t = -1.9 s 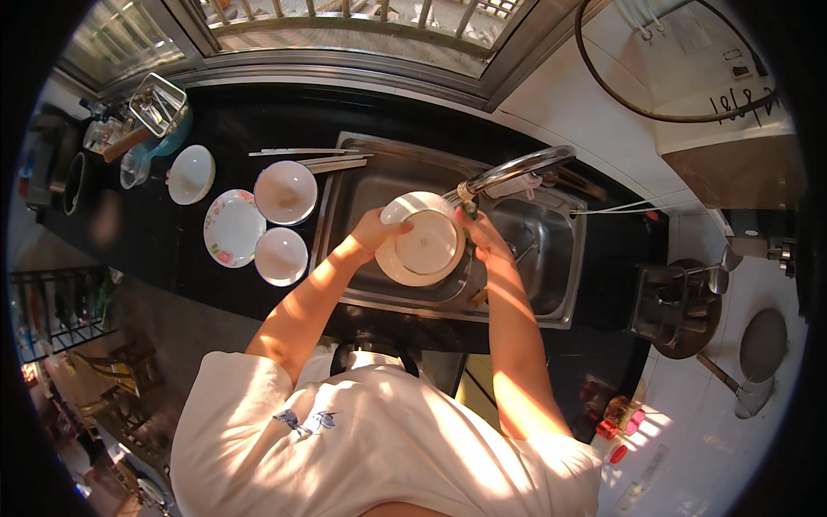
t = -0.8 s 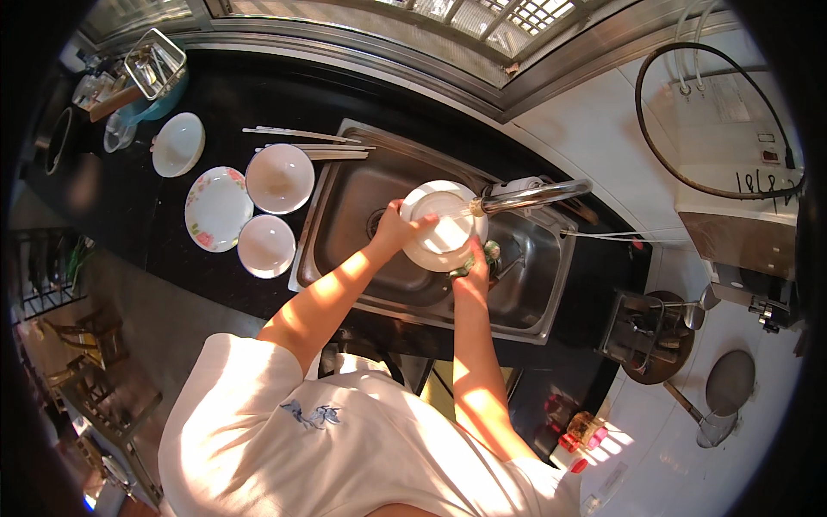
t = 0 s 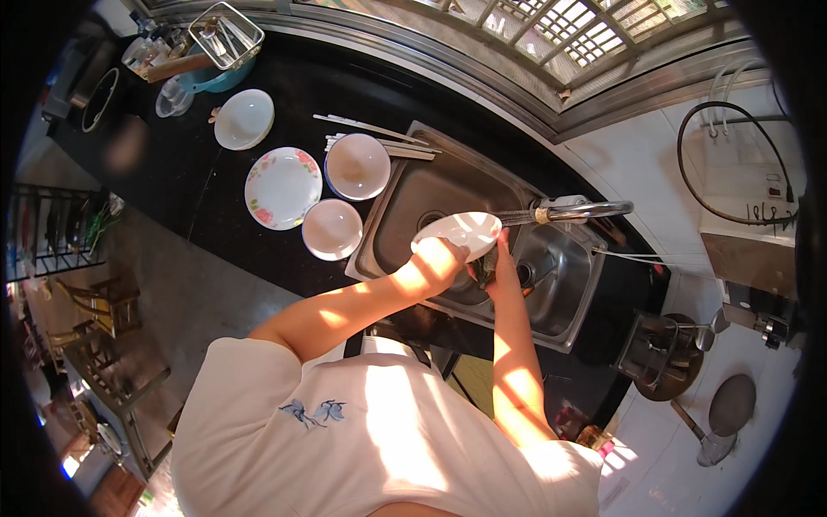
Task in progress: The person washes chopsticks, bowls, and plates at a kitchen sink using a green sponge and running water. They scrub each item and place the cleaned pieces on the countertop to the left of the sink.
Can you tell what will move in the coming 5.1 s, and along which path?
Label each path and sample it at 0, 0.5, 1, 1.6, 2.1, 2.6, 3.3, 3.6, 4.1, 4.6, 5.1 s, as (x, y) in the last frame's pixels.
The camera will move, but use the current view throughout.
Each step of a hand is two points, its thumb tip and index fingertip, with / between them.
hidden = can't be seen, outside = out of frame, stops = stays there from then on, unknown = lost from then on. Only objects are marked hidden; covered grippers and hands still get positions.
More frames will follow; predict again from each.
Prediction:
white plate with two pink flowers: (459, 235) (460, 245) (279, 184) (221, 194) (218, 188) stops
white plate with floral rim: (283, 187) (283, 187) (283, 187) (283, 187) (283, 187) (265, 207) (467, 228) (488, 248) (491, 245) (472, 240) (474, 233)
green sponge: (482, 268) (496, 299) (458, 254) (469, 263) (471, 271) (475, 267) (494, 225) (480, 206) (485, 206) (496, 223) (495, 240)
left hand: (463, 265)/(461, 254) (430, 237)/(424, 212) (262, 214)/(268, 208) (223, 221)/(222, 216) (233, 211)/(239, 213) (243, 226)/(240, 220) (438, 205)/(439, 204) (459, 212)/(459, 217) (462, 205)/(462, 213) (456, 205)/(454, 212) (460, 199)/(457, 208)
right hand: (498, 232)/(480, 237) (500, 274)/(491, 259) (471, 230)/(463, 228) (483, 242)/(477, 240) (484, 254)/(479, 249) (490, 253)/(485, 247) (487, 232)/(508, 219) (481, 214)/(490, 205) (481, 216)/(489, 216) (484, 241)/(493, 232) (487, 225)/(491, 226)

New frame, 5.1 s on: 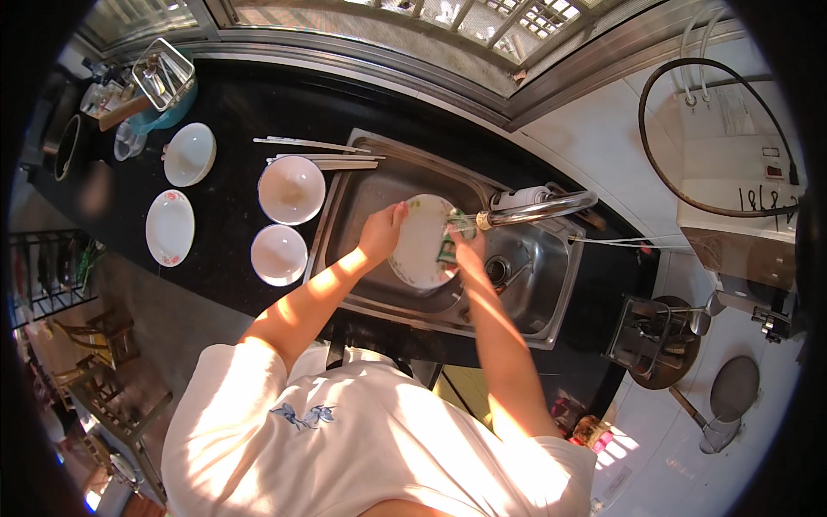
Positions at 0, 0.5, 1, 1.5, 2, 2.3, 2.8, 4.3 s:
white plate with floral rim: (424, 240) (428, 243) (431, 210) (422, 231) (439, 232) (424, 253) (421, 245) (423, 222)
green sponge: (454, 242) (459, 227) (443, 243) (451, 232) (457, 241) (448, 222) (454, 230) (422, 244)
left hand: (406, 205)/(407, 214) (421, 214)/(424, 207) (401, 203)/(402, 194) (406, 200)/(408, 196) (431, 240)/(432, 239) (428, 267)/(430, 272) (427, 251)/(438, 260) (406, 219)/(411, 220)
right hand: (443, 228)/(449, 227) (454, 230)/(454, 216) (448, 228)/(454, 224) (445, 224)/(453, 217) (448, 258)/(468, 240) (442, 223)/(448, 205) (440, 244)/(445, 222) (408, 249)/(408, 232)

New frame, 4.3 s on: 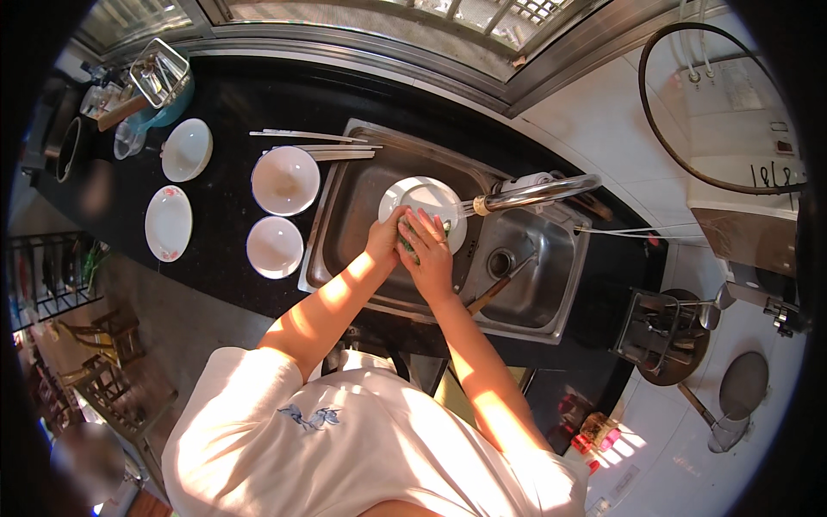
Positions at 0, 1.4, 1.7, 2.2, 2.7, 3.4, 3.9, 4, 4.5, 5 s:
white plate with floral rim: (423, 212) (455, 234) (469, 215) (450, 225) (413, 264) (217, 251) (165, 226) (166, 225) stops
green sponge: (420, 234) (489, 265) (500, 256) (482, 273) (447, 274) (401, 247) (338, 265) (334, 267) (353, 278) (427, 302)
small white bowl with blue rim: (275, 247) (275, 247) (275, 247) (275, 247) (275, 247) (279, 245) (281, 244) (278, 246) (303, 253) (404, 264)
left hand: (405, 209)/(410, 210) (470, 181)/(470, 181) (458, 211)/(440, 202) (409, 187)/(427, 202) (408, 247)/(411, 270) (211, 265)/(212, 232) (173, 248)/(166, 241) (175, 246)/(169, 239) (167, 246)/(160, 255) (286, 201)/(280, 172)
right hand: (406, 239)/(406, 221) (467, 253)/(483, 243) (495, 237)/(501, 226) (493, 250)/(483, 241) (438, 287)/(435, 264) (403, 217)/(392, 224) (322, 237)/(330, 243) (318, 241)/(323, 243) (340, 263)/(346, 263) (420, 280)/(418, 281)

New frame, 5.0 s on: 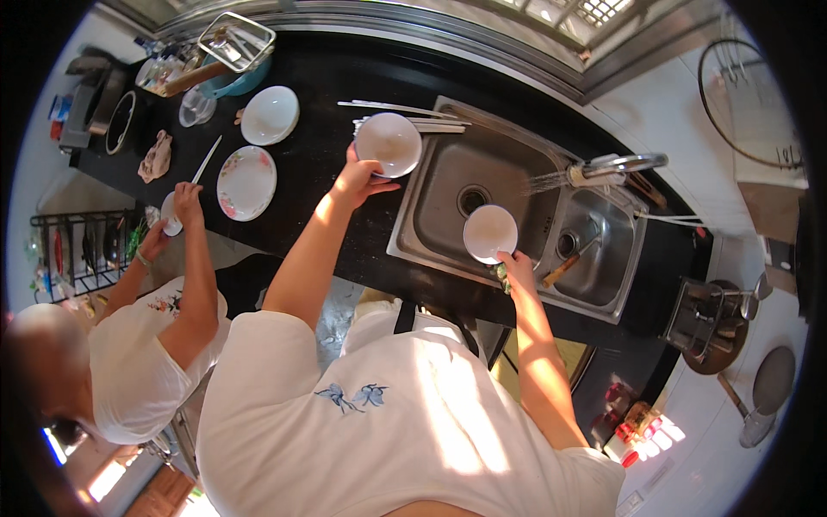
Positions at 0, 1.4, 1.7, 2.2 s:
green sponge: (504, 275) (514, 271) (507, 259) (500, 234)
small white bowl with blue rim: (490, 234) (518, 224) (504, 215) (487, 204)
stack of blue and white bowls: (386, 146) (477, 206) (475, 204) (469, 196)
left hand: (381, 168)/(370, 142) (464, 214)/(461, 194) (464, 211)/(458, 190) (453, 219)/(452, 209)
right hand: (498, 253)/(496, 255) (518, 248)/(515, 246) (508, 239)/(505, 239) (497, 218)/(499, 222)

